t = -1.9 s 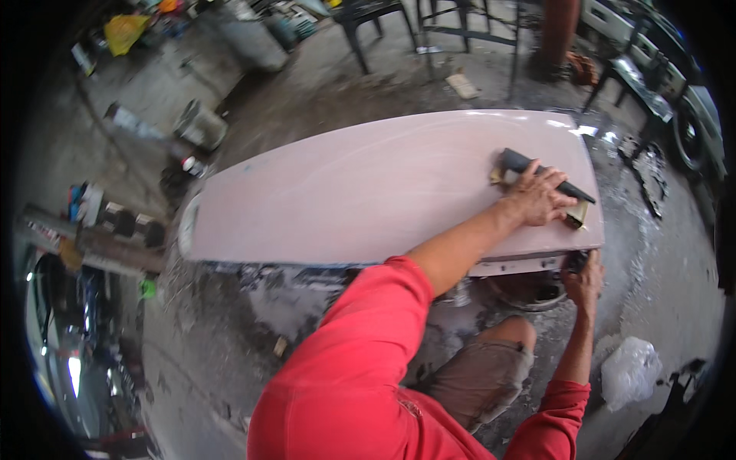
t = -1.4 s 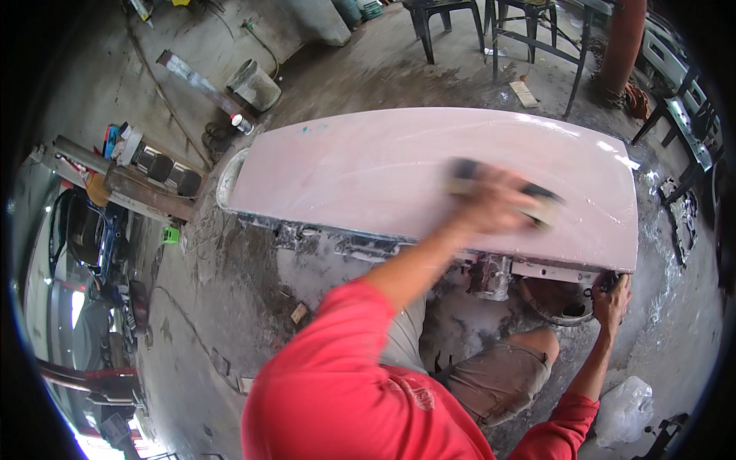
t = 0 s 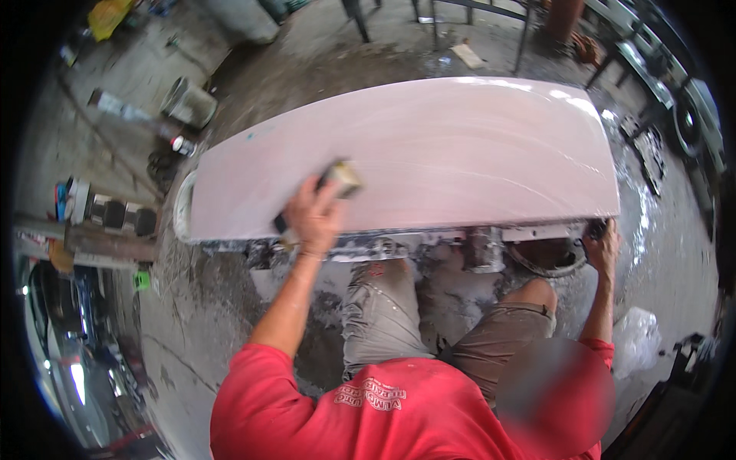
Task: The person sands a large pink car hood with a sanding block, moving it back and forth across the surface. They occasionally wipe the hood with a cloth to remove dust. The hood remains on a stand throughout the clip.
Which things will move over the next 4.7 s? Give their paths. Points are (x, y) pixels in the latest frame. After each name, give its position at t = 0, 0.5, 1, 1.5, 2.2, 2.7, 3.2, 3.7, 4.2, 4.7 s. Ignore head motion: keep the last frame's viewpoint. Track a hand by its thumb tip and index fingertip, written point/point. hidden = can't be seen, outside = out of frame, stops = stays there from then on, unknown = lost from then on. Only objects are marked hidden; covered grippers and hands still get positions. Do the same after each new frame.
black and yellow sanding block: (320, 197) (490, 181) (582, 173) (261, 192) (316, 154) (510, 167) (514, 169) (522, 175) (299, 158) (567, 151)
dark grey cloth: (596, 229) (591, 227) (584, 225) (592, 228) (597, 230) (612, 208) (499, 98) (227, 190) (215, 204) (212, 201)
left hand: (345, 206)/(343, 185) (503, 209)/(516, 190) (597, 202)/(603, 186) (293, 177)/(286, 161) (350, 150)/(346, 134) (550, 177)/(544, 132) (519, 98)/(518, 101) (246, 187)/(231, 186) (221, 207)/(214, 208) (215, 202)/(206, 202)
right hand: (590, 233)/(607, 216) (581, 231)/(602, 216) (575, 237)/(598, 218) (586, 231)/(607, 216) (588, 238)/(607, 216) (609, 198)/(616, 173) (505, 186)/(506, 112) (533, 197)/(542, 155) (304, 176)/(300, 146) (552, 158)/(573, 147)

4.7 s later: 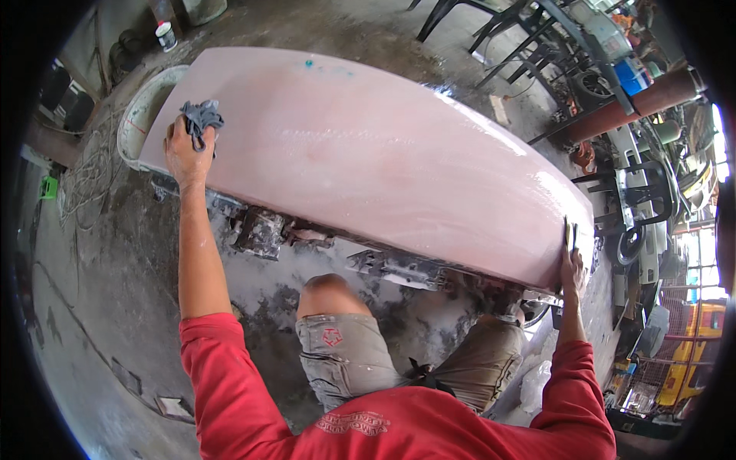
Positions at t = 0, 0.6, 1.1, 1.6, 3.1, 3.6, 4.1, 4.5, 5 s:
black and yellow sanding block: (570, 244) (533, 200) (275, 171) (492, 162) (525, 165) (590, 239) (467, 211) (532, 237) (579, 268)
dark grey cloth: (201, 120) (198, 125) (193, 125) (216, 125) (190, 133) (187, 132) (190, 129) stops
left hand: (205, 124)/(190, 117) (203, 129)/(188, 124) (198, 129)/(184, 125) (219, 137)/(205, 124) (191, 138)/(181, 126) (190, 137)/(180, 124) (193, 136)/(181, 120) stops
right hand: (561, 245)/(573, 241) (517, 207)/(524, 184) (268, 190)/(262, 158) (473, 185)/(468, 160) (511, 177)/(508, 167) (583, 229)/(587, 224) (463, 230)/(460, 199) (519, 254)/(527, 229) (568, 275)/(579, 262)

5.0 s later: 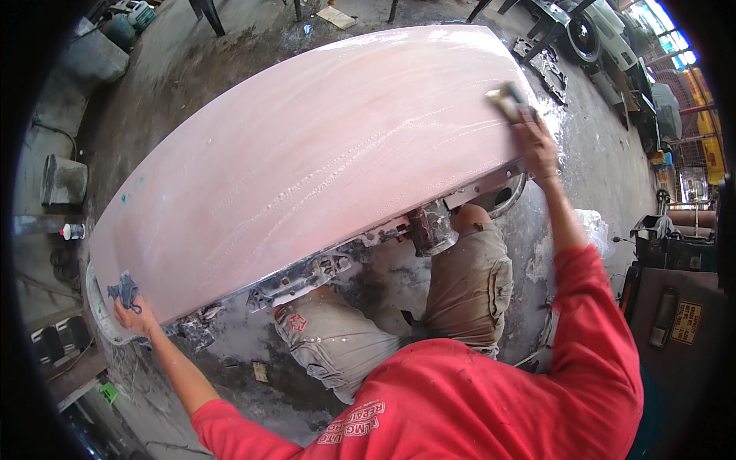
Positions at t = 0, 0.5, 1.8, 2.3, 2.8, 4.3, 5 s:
black and yellow sanding block: (517, 113) (200, 273) (262, 178) (446, 90) (182, 236) (188, 187) (271, 130)
dark grey cloth: (124, 291) (128, 287) (126, 287) (126, 289) (127, 290) (133, 293) (146, 284)
left hand: (130, 292)/(117, 294) (134, 292)/(121, 291) (128, 289)/(118, 291) (129, 292)/(118, 292) (128, 293)/(117, 293) (139, 294)/(124, 294) (149, 291)/(133, 286)
right hand: (510, 130)/(513, 106) (206, 299)/(185, 295) (273, 201)/(246, 181) (424, 107)/(419, 87) (191, 254)/(175, 240) (172, 204)/(166, 189) (258, 147)/(245, 135)

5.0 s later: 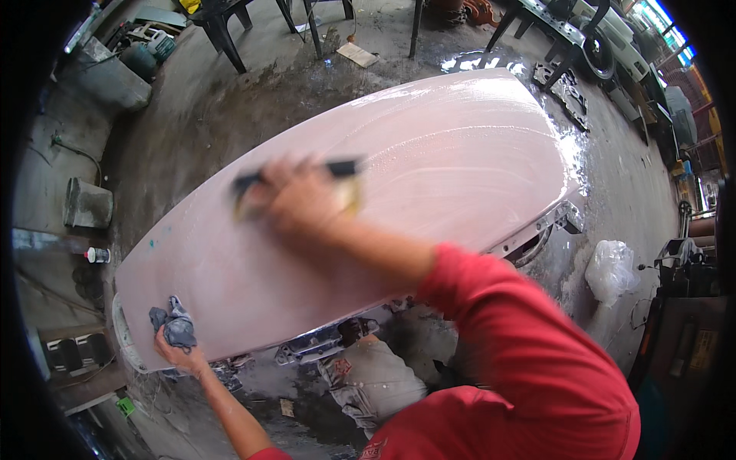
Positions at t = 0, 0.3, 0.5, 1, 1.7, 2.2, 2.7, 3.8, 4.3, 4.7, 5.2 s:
black and yellow sanding block: (298, 189) (436, 140) (543, 128) (428, 222) (344, 282) (536, 170) (532, 161) (321, 261) (305, 266) (250, 324) (252, 329)
dark grey cloth: (175, 324) (175, 324) (174, 324) (171, 320) (172, 314) (248, 261) (397, 252) hidden hidden (92, 332) (248, 210)
left hand: (178, 332)/(162, 326) (178, 330)/(162, 325) (177, 329)/(162, 324) (172, 322)/(158, 320) (173, 319)/(161, 317) (262, 273)/(239, 257) (373, 253)/(380, 241) (160, 309)/(161, 305) (160, 318)/(160, 311) (89, 331)/(85, 318) (240, 314)/(211, 253)
right hand: (285, 207)/(271, 193) (420, 166)/(405, 140) (526, 130)/(524, 110) (421, 238)/(384, 218) (334, 296)/(297, 290) (529, 171)/(527, 147) (521, 161)/(521, 137) (332, 265)/(337, 233) (318, 270)/(324, 240) (257, 309)/(234, 273) (206, 178)/(230, 142)

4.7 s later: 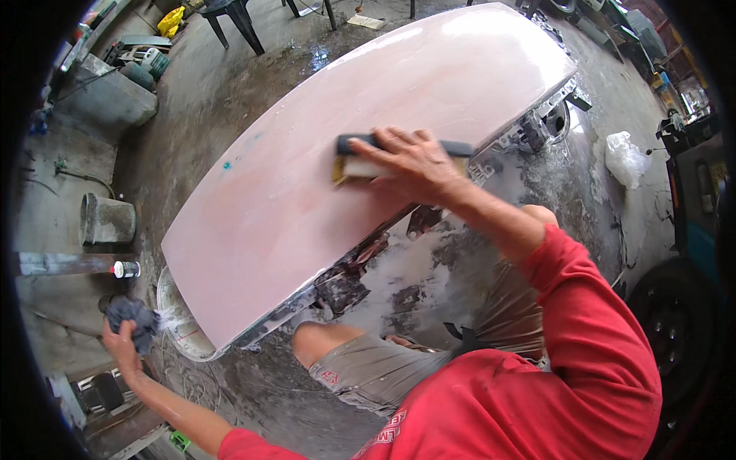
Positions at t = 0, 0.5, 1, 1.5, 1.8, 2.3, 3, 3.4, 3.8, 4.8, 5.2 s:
black and yellow sanding block: (399, 161) (401, 167) (395, 175) (265, 243) (264, 248) (261, 248) (463, 112) stops
dark grey cloth: (132, 322) (409, 39) (402, 90) (529, 48) (378, 92) (451, 93) (505, 54) (515, 59) (514, 59) (509, 60) (508, 59)
left hand: (128, 322)/(121, 307) (391, 148)/(358, 91) (394, 214)/(403, 155) (284, 250)/(250, 232) (282, 241)/(251, 232) (278, 239)/(247, 231) (416, 115)/(366, 110) (199, 266)/(181, 292) (309, 122)/(259, 137) (307, 187)/(260, 201) (325, 240)/(283, 223)
right hand: (377, 184)/(356, 141) (397, 2)/(388, 2) (415, 85)/(408, 76) (512, 39)/(515, 28) (376, 98)/(366, 83) (460, 91)/(442, 74) (505, 58)/(506, 39) (515, 82)/(517, 48) (517, 82)/(518, 43) (509, 83)/(513, 43) (508, 84)/(512, 44)

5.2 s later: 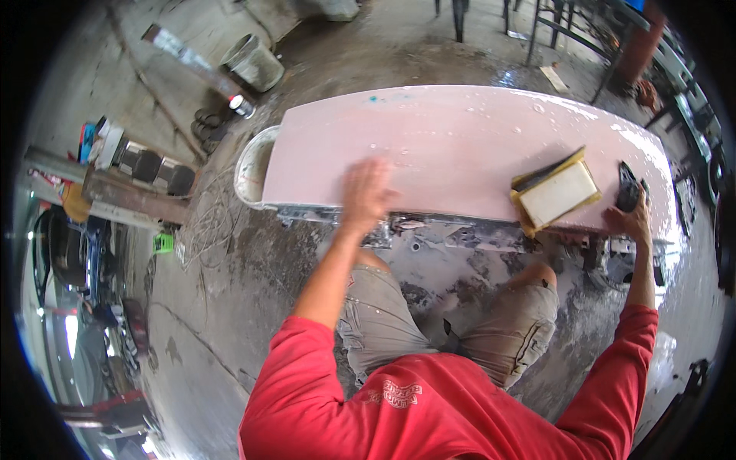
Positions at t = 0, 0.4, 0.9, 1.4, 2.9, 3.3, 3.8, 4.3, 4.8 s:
black and yellow sanding block: (554, 191) (567, 188) (538, 179) (537, 188) (544, 199) (440, 198) (438, 199) (425, 178) (652, 210)
dark grey cloth: (628, 189) (628, 188) (629, 186) (634, 186) (636, 190) (523, 162) (620, 186) (668, 249) (663, 252)
left hand: (397, 195)/(382, 163) (568, 201)/(552, 151) (574, 196)/(557, 155) (568, 212)/(566, 171) (565, 231)/(573, 209) (459, 227)/(473, 202) (448, 224)/(464, 194) (439, 193)/(433, 164) (659, 234)/(666, 217)
right hand: (613, 208)/(640, 180) (610, 208)/(640, 179) (617, 204)/(641, 180) (623, 202)/(645, 178) (624, 201)/(642, 181) (517, 181)/(530, 162) (610, 190)/(628, 186) (681, 243)/(681, 248) (657, 248)/(667, 250)

